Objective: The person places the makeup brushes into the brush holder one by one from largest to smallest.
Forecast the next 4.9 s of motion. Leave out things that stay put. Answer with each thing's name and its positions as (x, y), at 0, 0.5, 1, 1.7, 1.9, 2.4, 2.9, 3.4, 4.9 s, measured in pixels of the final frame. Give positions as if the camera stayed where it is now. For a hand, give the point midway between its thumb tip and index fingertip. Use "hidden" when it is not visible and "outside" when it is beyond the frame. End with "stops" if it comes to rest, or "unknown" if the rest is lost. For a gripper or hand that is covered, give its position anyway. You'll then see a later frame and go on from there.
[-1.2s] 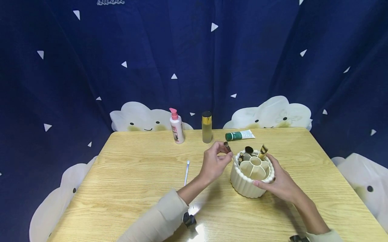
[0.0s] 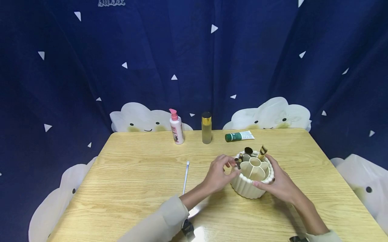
slim white makeup brush: (186, 179) (186, 179) (186, 179) (186, 182) (187, 181) (194, 177) (206, 168) (222, 157) (242, 169)
left hand: (238, 168) (207, 166) (190, 169) (190, 176) (190, 175) (199, 166) (209, 156) (222, 149) (245, 168)

